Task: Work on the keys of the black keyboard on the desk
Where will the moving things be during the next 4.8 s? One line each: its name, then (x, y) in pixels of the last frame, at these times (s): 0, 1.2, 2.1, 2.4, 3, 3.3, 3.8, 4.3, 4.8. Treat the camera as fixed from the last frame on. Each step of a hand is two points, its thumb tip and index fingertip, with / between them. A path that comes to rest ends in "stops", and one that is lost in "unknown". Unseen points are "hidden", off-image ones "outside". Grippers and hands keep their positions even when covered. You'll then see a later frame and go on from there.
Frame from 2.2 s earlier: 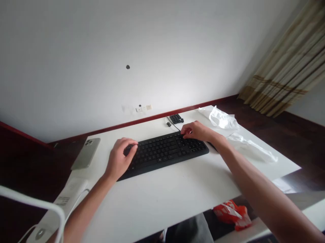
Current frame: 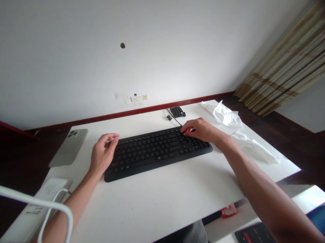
black keycap: (168, 117) (168, 117) (168, 117) (166, 118) (161, 122) (159, 123) (185, 117) (183, 126) (183, 125)
left hand: (117, 139)/(119, 137) (118, 140)/(119, 138) (117, 140)/(120, 138) (116, 140)/(119, 139) (117, 141)/(120, 139) (116, 141)/(120, 139) (118, 141)/(121, 140) (116, 140)/(119, 138) (90, 138)/(87, 132)
right hand: (185, 134)/(181, 133) (188, 137)/(187, 141) (182, 118)/(177, 118) (169, 118)/(166, 115) (165, 123)/(160, 122) (163, 124)/(157, 123) (186, 119)/(185, 117) (185, 128)/(184, 126) (186, 126)/(184, 124)

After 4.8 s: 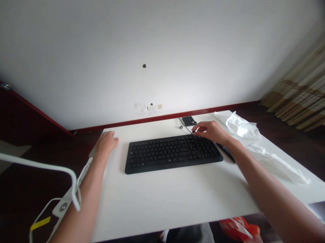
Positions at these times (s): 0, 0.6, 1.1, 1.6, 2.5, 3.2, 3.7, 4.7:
black keycap: (193, 132) (193, 135) (195, 141) (193, 142) stops
left hand: (116, 138)/(114, 134) (114, 137)/(113, 134) (131, 133)/(131, 133) (135, 135)/(135, 136) stops
right hand: (195, 133)/(193, 131) (195, 138)/(192, 135) (197, 145)/(196, 144) (195, 145)/(193, 144) (195, 144)/(192, 144) (193, 142)/(193, 144) (194, 143)/(193, 144) (194, 144)/(198, 140)

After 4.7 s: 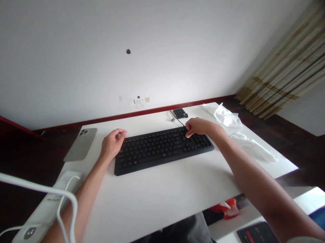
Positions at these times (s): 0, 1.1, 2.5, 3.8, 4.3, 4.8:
black keycap: (173, 119) (173, 119) (190, 135) (189, 138) stops
right hand: (188, 137)/(191, 132) (180, 122)/(176, 122) (193, 137)/(190, 136) (192, 137)/(189, 139) stops

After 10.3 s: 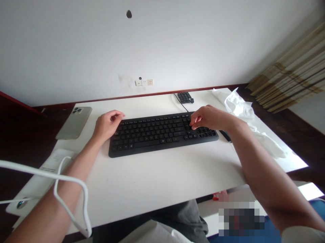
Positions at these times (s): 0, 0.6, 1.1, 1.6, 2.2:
right hand: (192, 126)/(193, 128) (193, 127)/(193, 120) (195, 126)/(191, 121) (196, 125)/(197, 125) (184, 130)/(181, 124)

